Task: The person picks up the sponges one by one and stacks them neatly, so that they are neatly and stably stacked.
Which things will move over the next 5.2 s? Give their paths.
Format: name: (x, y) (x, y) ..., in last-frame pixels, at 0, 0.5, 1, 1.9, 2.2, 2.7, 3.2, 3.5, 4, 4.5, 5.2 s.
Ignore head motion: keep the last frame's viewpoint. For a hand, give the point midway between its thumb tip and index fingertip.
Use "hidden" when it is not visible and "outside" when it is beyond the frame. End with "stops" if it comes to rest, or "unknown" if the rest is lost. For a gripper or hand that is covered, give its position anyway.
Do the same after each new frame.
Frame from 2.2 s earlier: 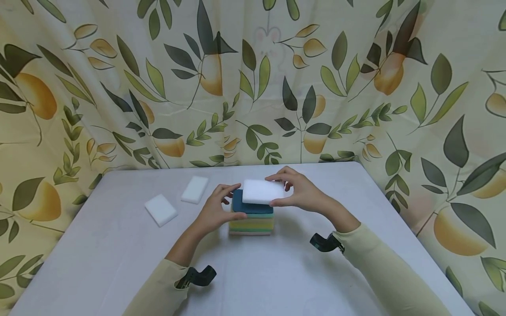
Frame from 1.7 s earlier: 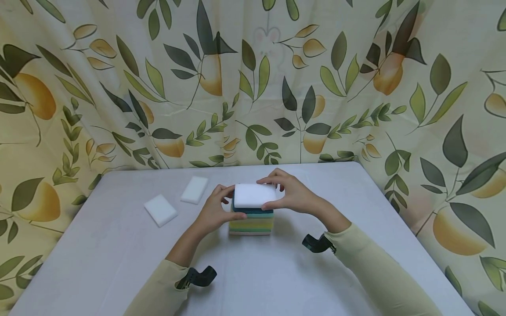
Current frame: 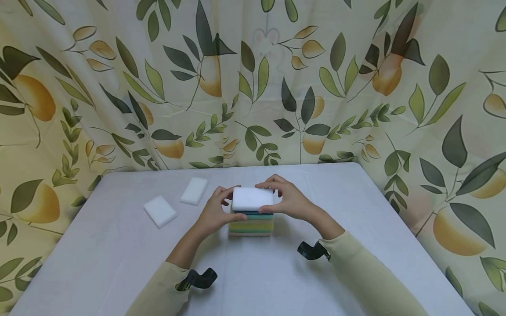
left hand: (253, 200) (253, 200) (253, 200) (251, 200) (242, 194) (210, 183) (204, 187) (203, 190) (202, 191) (202, 190) (207, 189)

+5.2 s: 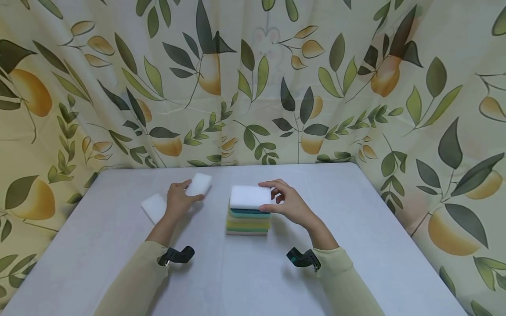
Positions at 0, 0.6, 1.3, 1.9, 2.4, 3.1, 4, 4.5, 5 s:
white rectangular sponge: (198, 186) (203, 183) (212, 177) (220, 174) (226, 174) (234, 177) (248, 187) (250, 190) (252, 191)
left hand: (205, 188) (211, 184) (220, 179) (226, 177) (233, 176) (240, 178) (251, 186) (255, 189) (256, 191)

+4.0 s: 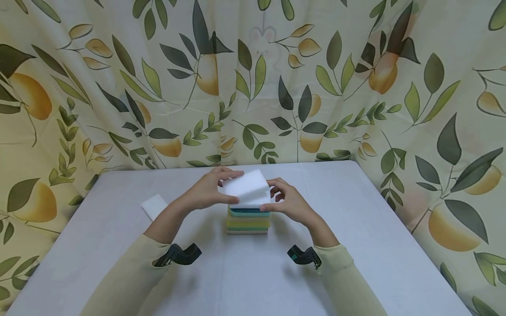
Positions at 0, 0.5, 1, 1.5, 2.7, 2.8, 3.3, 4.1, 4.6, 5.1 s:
left hand: (250, 186) (254, 188) (254, 190) (254, 191) (256, 192) (256, 192) (255, 192) (235, 183) (188, 180) (166, 193)

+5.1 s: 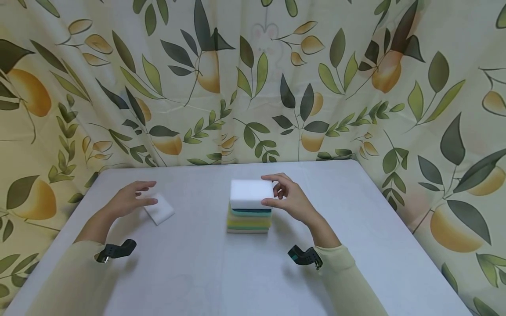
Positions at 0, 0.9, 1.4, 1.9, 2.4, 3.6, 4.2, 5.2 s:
white rectangular sponge: (159, 209) (156, 208) (155, 208) (152, 210) (153, 208) (158, 200) (164, 194) (171, 189)
left hand: (167, 191) (165, 204) (165, 204) (156, 207) (156, 207) (161, 198) (169, 194) (176, 191)

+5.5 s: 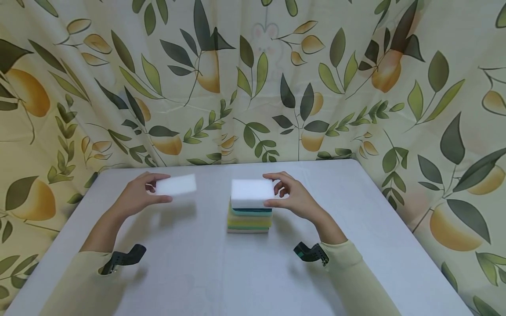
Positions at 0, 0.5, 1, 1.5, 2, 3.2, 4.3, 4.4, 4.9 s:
white rectangular sponge: (252, 191) (253, 191) (252, 191) (252, 192) (252, 191) (253, 194) (253, 201) stops
white rectangular sponge: (176, 186) (177, 185) (182, 183) (192, 179) (208, 173) (234, 177) (252, 184) stops
left hand: (179, 188) (183, 187) (188, 185) (198, 180) (214, 174) (241, 177) (258, 182) stops

